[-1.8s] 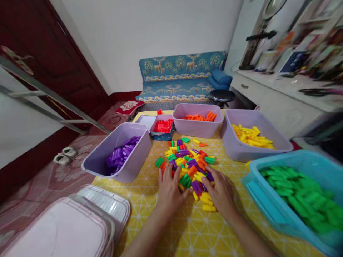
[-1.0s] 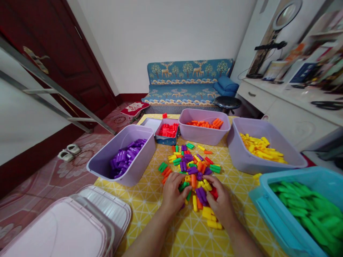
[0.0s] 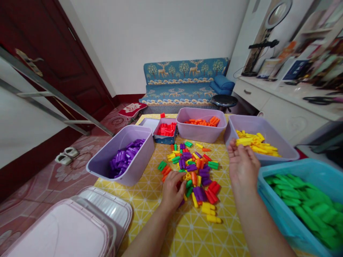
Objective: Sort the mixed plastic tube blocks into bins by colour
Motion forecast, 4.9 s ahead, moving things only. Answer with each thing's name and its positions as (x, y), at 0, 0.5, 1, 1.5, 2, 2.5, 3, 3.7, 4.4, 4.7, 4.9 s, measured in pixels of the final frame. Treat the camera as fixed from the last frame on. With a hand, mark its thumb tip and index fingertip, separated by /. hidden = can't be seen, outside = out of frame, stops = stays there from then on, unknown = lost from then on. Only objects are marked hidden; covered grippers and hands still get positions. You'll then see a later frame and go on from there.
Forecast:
bunch of yellow tube blocks: hidden (187, 176) (186, 175) (204, 159) (247, 138) hidden hidden hidden hidden hidden hidden
left hand: (185, 181)/(188, 176) (182, 178)/(185, 174) (182, 177)/(184, 172) (184, 178)/(185, 171) (191, 174)/(190, 162) (191, 166)/(192, 159) (196, 168)/(194, 161) (191, 163)/(192, 159) (191, 167)/(192, 162) (192, 169)/(193, 162) (194, 171)/(193, 160)
right hand: (240, 144)/(241, 145) (200, 172)/(196, 157) (192, 175)/(190, 174) (206, 162)/(207, 159) (246, 144)/(243, 146) (209, 164)/(209, 158) (198, 163)/(196, 165) (199, 165)/(198, 162) (206, 173)/(201, 168) (204, 168)/(200, 164) (204, 164)/(200, 162)

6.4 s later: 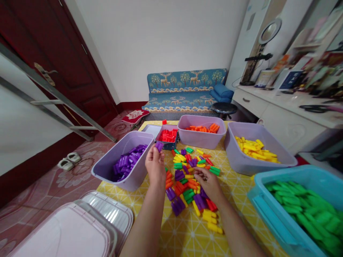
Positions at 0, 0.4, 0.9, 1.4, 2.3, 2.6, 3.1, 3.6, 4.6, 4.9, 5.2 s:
left hand: (155, 148)/(156, 146) (158, 146)/(161, 140) (187, 168)/(193, 163) (185, 163)/(188, 158) (188, 167)/(190, 162) (188, 167)/(190, 163) (188, 167)/(190, 163) (188, 167)/(190, 163) (186, 168)/(190, 161) (186, 168)/(190, 162) (189, 168)/(190, 162)
right hand: (196, 175)/(193, 169) (195, 175)/(193, 170) (195, 174)/(194, 168) (192, 169)/(194, 158) (216, 153)/(216, 153) (237, 146)/(241, 148) (212, 155)/(212, 152) (197, 155)/(197, 150) (254, 145)/(253, 144) (216, 159)/(215, 155) (201, 169)/(203, 161)

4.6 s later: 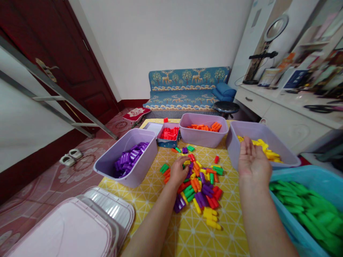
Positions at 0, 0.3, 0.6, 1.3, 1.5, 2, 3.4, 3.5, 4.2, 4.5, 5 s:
yellow tube block: (186, 163) (187, 162) (187, 163) (191, 165) (191, 166) (195, 165) (195, 166) (196, 165) hidden hidden hidden
left hand: (187, 166)/(192, 159) (188, 166)/(191, 160) (190, 166)/(191, 160) (190, 163)/(190, 160) (190, 163)/(190, 160) (194, 168)/(195, 162) (193, 166)/(195, 164) (193, 165)/(195, 165) (193, 165)/(194, 166) (192, 164)/(194, 166) (190, 163)/(192, 164)
right hand: (257, 144)/(256, 143) (218, 157)/(217, 153) (202, 168)/(204, 159) (196, 169)/(195, 167) (197, 169)/(197, 163) (198, 168)/(198, 164) (196, 169)/(196, 163) (198, 169)/(196, 164) (257, 149)/(253, 146) (231, 152)/(229, 149) (195, 191)/(199, 170)

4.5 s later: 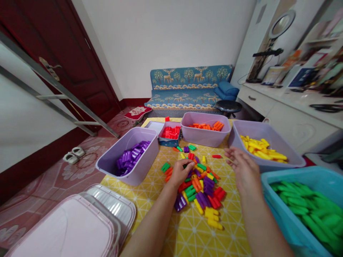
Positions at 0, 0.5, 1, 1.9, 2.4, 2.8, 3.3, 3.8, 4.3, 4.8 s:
orange tube block: hidden hidden hidden (191, 171) (190, 168) (192, 168) (202, 170) (213, 134) hidden hidden
left hand: (194, 163)/(195, 166) (192, 162)/(194, 164) (188, 208)/(183, 172) (195, 172)/(197, 168) (194, 169)/(190, 160) (195, 170)/(194, 164) (191, 168)/(191, 158) (186, 168)/(192, 163) (187, 167)/(190, 161) (190, 171)/(193, 159)
right hand: (234, 151)/(231, 149) (196, 190)/(201, 169) (203, 178)/(204, 171) (203, 176)/(204, 166) (198, 176)/(197, 166) (194, 175)/(192, 165) (201, 172)/(204, 170) (214, 134)/(216, 133) (208, 137)/(206, 135) (203, 170)/(197, 157)

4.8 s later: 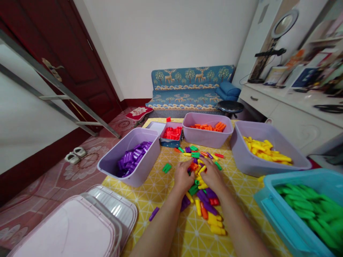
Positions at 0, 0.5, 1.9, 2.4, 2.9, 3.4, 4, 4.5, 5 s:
purple tube block: hidden hidden (191, 163) (145, 149) hidden hidden hidden hidden hidden
purple tube block: (154, 213) (154, 213) (154, 213) (154, 213) (154, 213) (161, 217) hidden hidden hidden
left hand: (191, 173)/(194, 160) (191, 173)/(194, 160) (193, 167)/(191, 165) (143, 148)/(147, 149) (141, 151)/(143, 152) (171, 209)/(170, 196) (202, 191)/(193, 165) (196, 170)/(198, 164) (194, 166)/(196, 170)
right hand: (204, 172)/(198, 158) (199, 168)/(193, 158) (203, 168)/(201, 168) (204, 168)/(201, 170) (204, 168)/(201, 170) (204, 168)/(202, 169) (212, 166)/(205, 163) (209, 165)/(203, 160) (206, 182)/(205, 173)

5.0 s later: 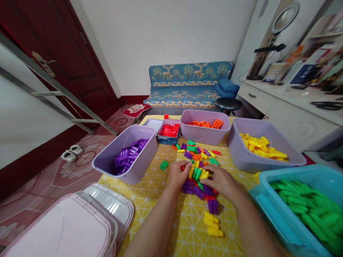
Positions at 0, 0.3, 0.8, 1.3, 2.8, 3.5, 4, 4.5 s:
yellow tube block: (204, 174) (204, 162) hidden hidden hidden hidden hidden hidden
purple tube block: hidden hidden hidden hidden (192, 167) (178, 160) (138, 138) hidden
pile of mixed tube blocks: (198, 175) (198, 175) (198, 175) (197, 174) (196, 168) (193, 170) stops
left hand: (191, 163)/(193, 167) (192, 164)/(195, 163) (190, 163)/(193, 165) (186, 161)/(192, 164) (196, 168)/(195, 166) (183, 158)/(185, 156) (133, 140)/(137, 132) (159, 141)/(166, 136)
right hand: (203, 179)/(202, 170) (205, 166)/(206, 159) (242, 155)/(240, 150) (200, 194)/(208, 173) (198, 170)/(197, 162) (201, 167)/(199, 163) (203, 165)/(202, 162) (203, 165)/(203, 161)

